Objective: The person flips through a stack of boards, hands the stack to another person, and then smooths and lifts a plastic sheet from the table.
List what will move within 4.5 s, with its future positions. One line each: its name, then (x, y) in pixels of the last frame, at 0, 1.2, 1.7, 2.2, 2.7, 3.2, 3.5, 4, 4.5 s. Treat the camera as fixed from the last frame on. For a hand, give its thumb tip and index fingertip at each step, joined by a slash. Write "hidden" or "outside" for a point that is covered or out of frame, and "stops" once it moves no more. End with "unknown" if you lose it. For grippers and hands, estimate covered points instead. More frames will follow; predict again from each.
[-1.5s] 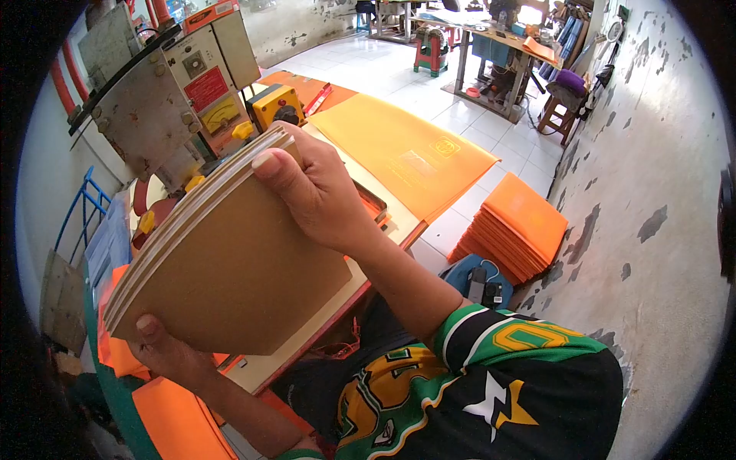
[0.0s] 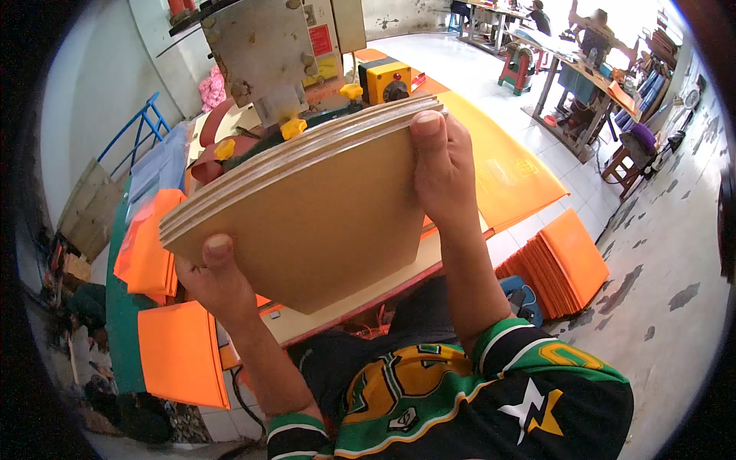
stack of brown boards with white padding: (313, 213) (294, 227) (286, 233) (292, 230) (292, 235) (304, 229) (301, 224) (318, 207) (316, 207)
left hand: (213, 244)/(198, 204) (217, 240)/(204, 211) (218, 242)/(205, 207) (220, 234)/(207, 205) (241, 230)/(213, 207) (289, 265)/(267, 250) (299, 267)/(282, 256) (300, 274)/(274, 259) (293, 280)/(263, 259)
right hand: (424, 110)/(396, 116) (399, 121)/(398, 106) (318, 183)/(317, 74) (311, 214)/(311, 112) (310, 212)/(312, 118) (313, 208)/(316, 114) (313, 199)/(319, 110) (393, 178)/(403, 75) (403, 187)/(383, 169)

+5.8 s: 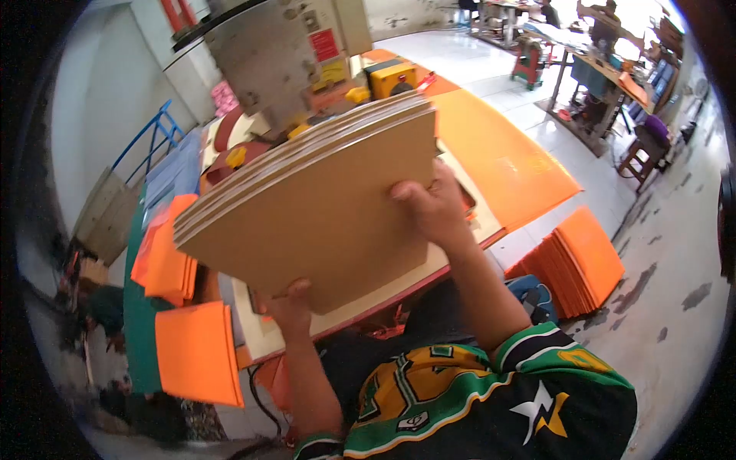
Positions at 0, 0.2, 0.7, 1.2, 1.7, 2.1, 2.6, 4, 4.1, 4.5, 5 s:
stack of brown boards with white padding: (322, 207) (319, 213) (321, 218) (321, 205) (332, 206) (335, 205) (323, 207) (323, 221) (322, 222) (325, 221) (331, 219)
left hand: (295, 277)/(275, 263) (302, 277)/(290, 267) (305, 280)/(286, 259) (294, 276)/(275, 264) (292, 279)/(277, 259) (292, 283)/(274, 261) (287, 285)/(270, 264) (166, 289)/(160, 283) (178, 294)/(170, 286) (182, 304)/(167, 291) (200, 305)/(186, 291)
right hand: (389, 190)/(389, 159) (393, 185)/(393, 169) (397, 184)/(395, 171) (390, 193)/(392, 158) (400, 196)/(398, 164) (402, 198)/(399, 165) (392, 199)/(392, 163) (418, 192)/(407, 170) (416, 194)/(406, 171) (422, 194)/(413, 170) (422, 193)/(411, 177)

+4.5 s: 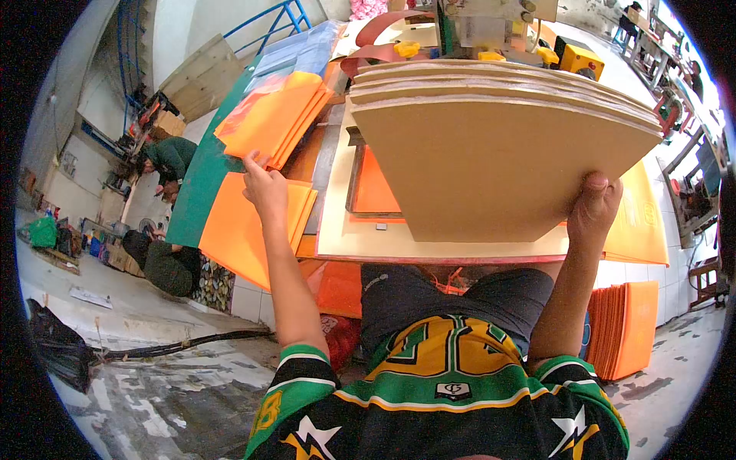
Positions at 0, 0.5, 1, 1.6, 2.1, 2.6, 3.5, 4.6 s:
stack of brown boards with white padding: (489, 152) (499, 154) (500, 159) (503, 154) (500, 157) (504, 161) (497, 156) (491, 150)
left hand: (269, 171)/(258, 152) (288, 179)/(279, 160) (296, 144)/(289, 126) (385, 165)/(346, 103) (376, 158)/(337, 112) (382, 175)/(337, 122) (370, 166)/(342, 116) (397, 171)/(342, 107)

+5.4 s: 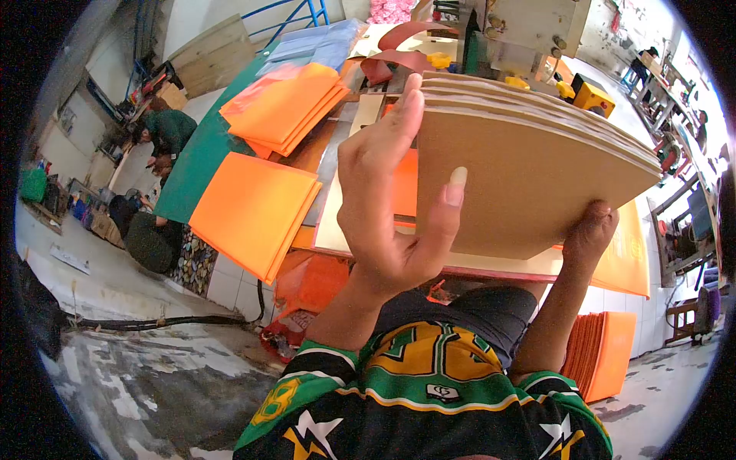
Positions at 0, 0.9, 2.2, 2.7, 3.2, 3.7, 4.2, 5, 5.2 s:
stack of brown boards with white padding: (520, 169) (520, 170) (519, 167) (507, 171) (525, 174) (530, 176) (532, 174) (532, 181) (531, 181)
left hand: (449, 178)/(413, 104) (455, 188)/(408, 104) (458, 192)/(407, 104) (444, 196)/(374, 127) (468, 196)/(431, 145) (455, 199)/(410, 114) (453, 202)/(410, 108) (442, 192)/(406, 124) (446, 203)/(401, 127)
right hand: (607, 206)/(589, 183) (606, 210)/(588, 187) (606, 204)/(588, 181) (598, 198)/(582, 193) (590, 198)/(582, 188) (606, 211)/(586, 183) (606, 212)/(586, 187) (607, 216)/(584, 197) (609, 223)/(587, 198)

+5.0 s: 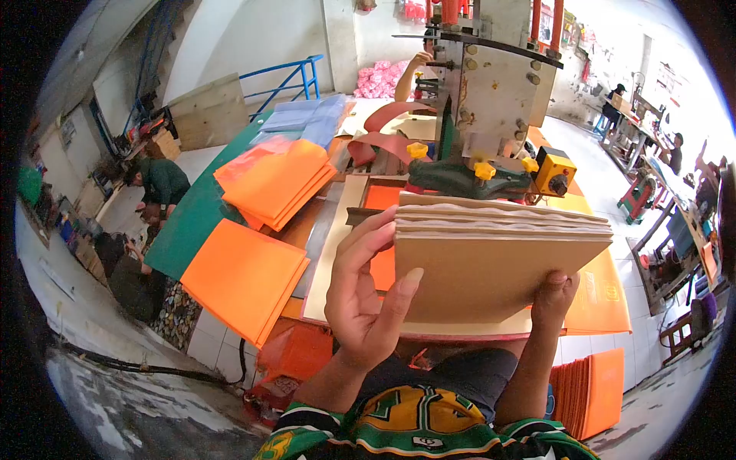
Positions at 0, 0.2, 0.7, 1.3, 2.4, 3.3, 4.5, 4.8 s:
stack of brown boards with white padding: (489, 259) (488, 260) (490, 344) (495, 356) (482, 249) (488, 253) (488, 247) (492, 248)
left hand: (412, 276)/(385, 227) (416, 285)/(382, 229) (419, 317)/(427, 295) (417, 355)/(420, 331) (438, 271)/(422, 228) (439, 271)/(415, 245) (421, 288)/(405, 266) (421, 287)/(410, 269)
right hand: (562, 275)/(545, 260) (563, 280)/(547, 261) (566, 329)/(551, 307) (571, 345)/(550, 327) (563, 269)/(552, 252) (545, 268)/(543, 256) (540, 282)/(541, 255) (538, 280)/(544, 255)

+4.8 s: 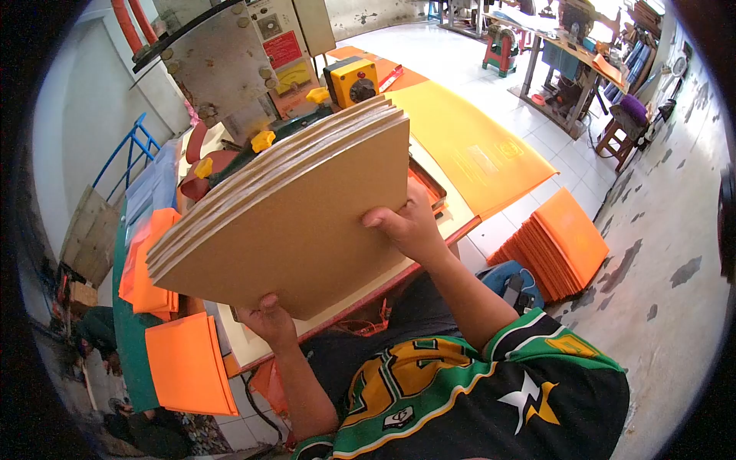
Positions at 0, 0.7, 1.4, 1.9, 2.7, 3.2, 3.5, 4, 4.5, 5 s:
stack of brown boards with white padding: (299, 216) (298, 213) (296, 226) (297, 224) (297, 226) (296, 228) (294, 227) (303, 236) stops
left hand: (264, 298)/(259, 281) (262, 300)/(260, 284) (264, 300)/(263, 283) (264, 291)/(255, 274) (270, 297)/(253, 280) (259, 292)/(258, 283) (269, 301)/(258, 276) (269, 304)/(262, 281) (266, 304)/(275, 296) (264, 301)/(274, 298)
right hand: (361, 220)/(361, 183) (361, 221)/(362, 174) (362, 214)/(365, 196) (360, 217)/(365, 193) (362, 217)/(366, 198) (366, 214)/(370, 201) (377, 212)/(377, 197) (378, 220)/(381, 201) (397, 211)/(437, 120) (407, 209)/(441, 134)

